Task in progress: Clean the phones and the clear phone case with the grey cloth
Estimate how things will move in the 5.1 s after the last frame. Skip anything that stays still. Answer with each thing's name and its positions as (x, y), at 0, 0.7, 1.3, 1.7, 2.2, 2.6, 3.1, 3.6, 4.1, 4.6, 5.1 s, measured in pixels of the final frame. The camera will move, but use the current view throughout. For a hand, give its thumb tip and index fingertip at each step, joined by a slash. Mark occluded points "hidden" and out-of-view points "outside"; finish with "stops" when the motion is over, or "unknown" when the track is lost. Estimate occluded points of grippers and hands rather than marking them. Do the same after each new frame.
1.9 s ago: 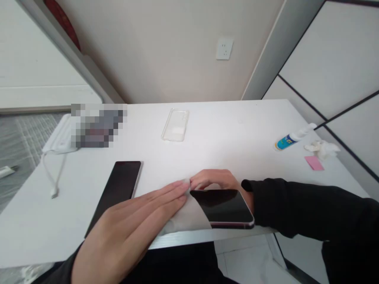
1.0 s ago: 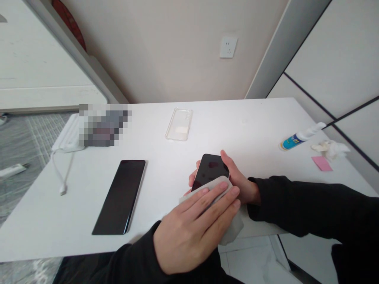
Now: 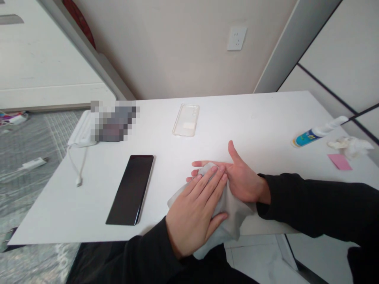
small black smartphone with pink edge: hidden hidden hidden hidden (220, 164) (215, 171) (208, 181) (213, 178) (217, 175) (220, 172) (203, 184)
grey cleaning cloth: (220, 210) (218, 196) (215, 181) (219, 185) (212, 194) (219, 192) (199, 212) (205, 206) (226, 195) (218, 196) (193, 218)
left hand: (228, 215)/(226, 178) (229, 197)/(219, 159) (228, 187)/(207, 143) (236, 196)/(218, 146) (219, 208)/(210, 157) (233, 186)/(224, 147) (204, 200)/(198, 165) (211, 200)/(204, 163) (237, 182)/(229, 145) (226, 187)/(219, 152) (196, 204)/(186, 171)
right hand: (226, 142)/(194, 167) (214, 153)/(194, 155) (222, 144)/(192, 153) (216, 151)/(192, 165) (220, 149)/(197, 157) (213, 151)/(190, 168) (210, 159)/(190, 169) (212, 158)/(190, 171) (212, 162)/(192, 175) (211, 162)/(190, 176) (210, 160)/(189, 177)

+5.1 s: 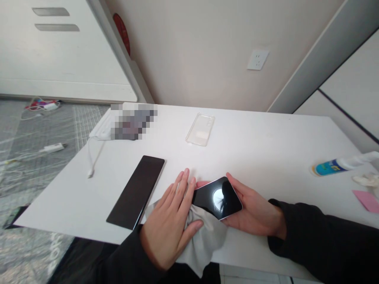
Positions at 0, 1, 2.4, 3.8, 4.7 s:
small black smartphone with pink edge: (213, 199) (216, 185) (221, 185) (202, 184) (206, 186)
grey cleaning cloth: (198, 235) (209, 217) (201, 212) (216, 232) (220, 229)
left hand: (202, 219)/(197, 181) (217, 210)/(204, 166) (190, 195)/(186, 183) (211, 230)/(209, 213) (215, 221)/(211, 222)
right hand: (223, 174)/(200, 189) (220, 184)/(213, 177) (214, 193)/(212, 191) (222, 217)/(219, 209) (228, 210)/(232, 209)

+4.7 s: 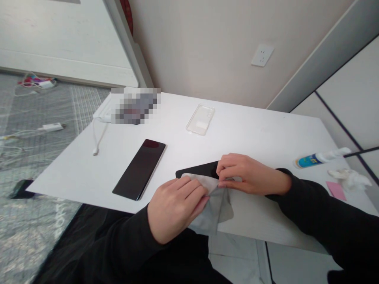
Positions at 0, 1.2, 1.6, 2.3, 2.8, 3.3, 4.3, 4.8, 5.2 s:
small black smartphone with pink edge: (201, 171) (180, 148) stops
grey cleaning cloth: (211, 201) (252, 141) (221, 165) (198, 179) (201, 178) (221, 161) (200, 179) (199, 194) (210, 169)
clear phone case: (201, 119) (215, 147) (204, 181) (202, 174) (204, 178) (220, 194) (210, 175) (211, 176) (209, 178)
left hand: (207, 195)/(204, 196) (202, 166)/(197, 144) (206, 201)/(193, 166) (209, 205)/(191, 165) (201, 198)/(191, 169) (207, 217)/(206, 187) (215, 206)/(197, 164) stops
right hand: (218, 186)/(222, 188) (241, 137)/(243, 140) (214, 169)/(212, 166) (208, 186)/(198, 180) (216, 181)/(203, 180) (238, 166)/(221, 167) (212, 183)/(205, 178) (210, 201)/(200, 202) (219, 175)/(209, 171)

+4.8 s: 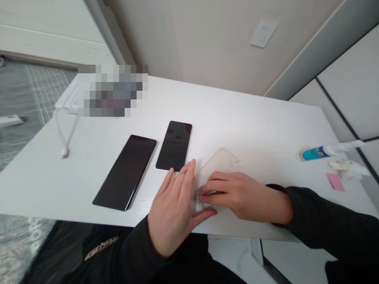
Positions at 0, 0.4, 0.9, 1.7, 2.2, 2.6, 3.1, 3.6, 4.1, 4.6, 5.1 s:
grey cleaning cloth: (200, 197) (210, 168) (198, 192) (199, 191) (220, 154) (200, 182) (222, 153) (202, 192) (222, 155) (199, 197) (218, 155)
right hand: (212, 205)/(201, 207) (221, 175)/(210, 170) (216, 191)/(204, 185) (212, 193)/(204, 187) (222, 171)/(214, 164) (212, 187)/(203, 180) (218, 172)/(215, 164) (211, 208)/(209, 186) (212, 194)/(216, 169) (213, 235)/(206, 191) (209, 197)/(212, 165)

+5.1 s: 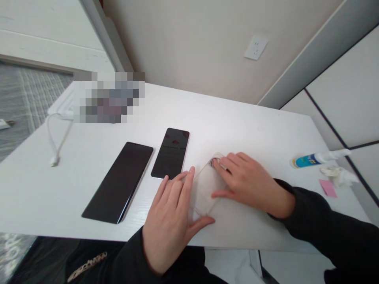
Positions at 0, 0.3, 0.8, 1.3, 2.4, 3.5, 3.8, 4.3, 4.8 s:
grey cleaning cloth: (216, 163) (215, 164) (199, 191) (206, 179) (198, 224) (206, 206) (219, 170) (202, 221) (222, 157)
clear phone case: (207, 185) (207, 186) (209, 182) (207, 188) (210, 193) (208, 192) (206, 194) (210, 192) (206, 191)
left hand: (216, 217)/(194, 171) (215, 215)/(194, 172) (215, 214)/(192, 172) (208, 208)/(194, 174) (193, 208)/(203, 189) (189, 211)/(201, 190) (187, 211)/(201, 190) (190, 211)/(202, 190) (189, 208)/(200, 188)
right hand: (206, 207)/(209, 173) (204, 211)/(207, 174) (204, 209)/(201, 187) (213, 185)/(207, 180) (209, 222)/(198, 218) (218, 201)/(207, 196) (227, 184)/(213, 176) (217, 211)/(204, 203) (230, 179)/(214, 170)

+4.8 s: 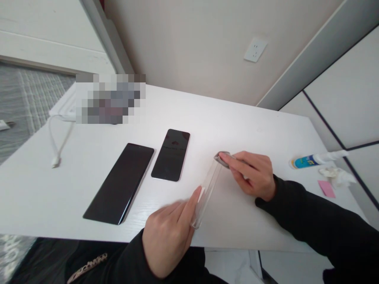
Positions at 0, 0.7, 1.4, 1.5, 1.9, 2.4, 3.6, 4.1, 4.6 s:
grey cleaning cloth: (223, 159) (225, 152) (224, 156) (205, 211) (203, 218) (224, 153) (225, 184) (264, 213) (245, 221)
clear phone case: (207, 192) (206, 189) (208, 190) (209, 190) (212, 190) (206, 189) (213, 225) (222, 225) (219, 236)
left hand: (191, 209)/(201, 189) (191, 209)/(201, 190) (191, 209)/(202, 189) (194, 210)/(203, 190) (194, 210)/(203, 192) (191, 209)/(202, 190) (206, 212)/(216, 191) (239, 227)/(240, 182) (238, 228)/(236, 199)
right hand: (231, 180)/(216, 171) (232, 174)/(217, 164) (229, 179)/(215, 166) (221, 205)/(205, 192) (219, 210)/(203, 200) (229, 178)/(213, 164) (234, 186)/(219, 170) (271, 213)/(249, 182) (254, 243)/(226, 219)

